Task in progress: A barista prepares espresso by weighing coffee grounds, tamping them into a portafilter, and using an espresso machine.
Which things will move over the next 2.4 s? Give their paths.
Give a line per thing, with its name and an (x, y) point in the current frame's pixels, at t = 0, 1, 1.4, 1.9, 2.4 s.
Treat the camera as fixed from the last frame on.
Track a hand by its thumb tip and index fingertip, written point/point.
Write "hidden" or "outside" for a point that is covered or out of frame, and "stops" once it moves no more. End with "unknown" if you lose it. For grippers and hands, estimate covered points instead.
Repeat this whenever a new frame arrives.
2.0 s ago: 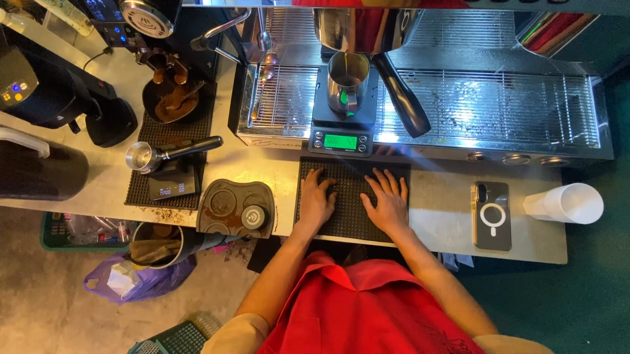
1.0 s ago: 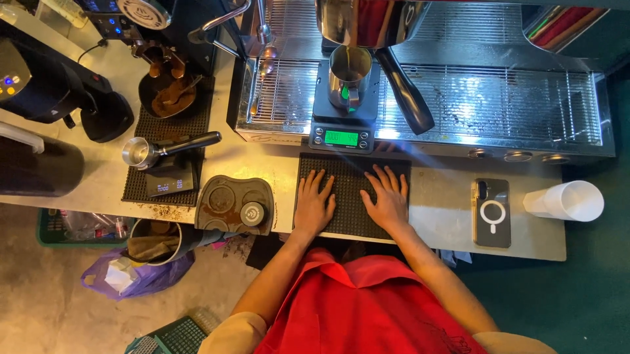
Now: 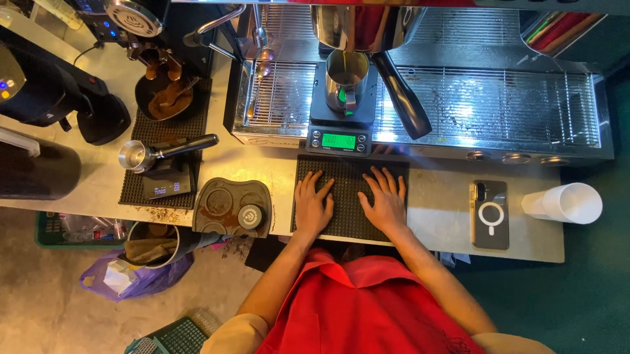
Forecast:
left hand: (329, 195)/(333, 179) (330, 193)/(332, 180) (331, 194)/(332, 180) (331, 194)/(332, 178) (316, 154)/(291, 127)
right hand: (359, 192)/(364, 176) (359, 192)/(364, 176) (360, 192)/(364, 176) (492, 76)/(575, 16) (383, 147)/(392, 125)

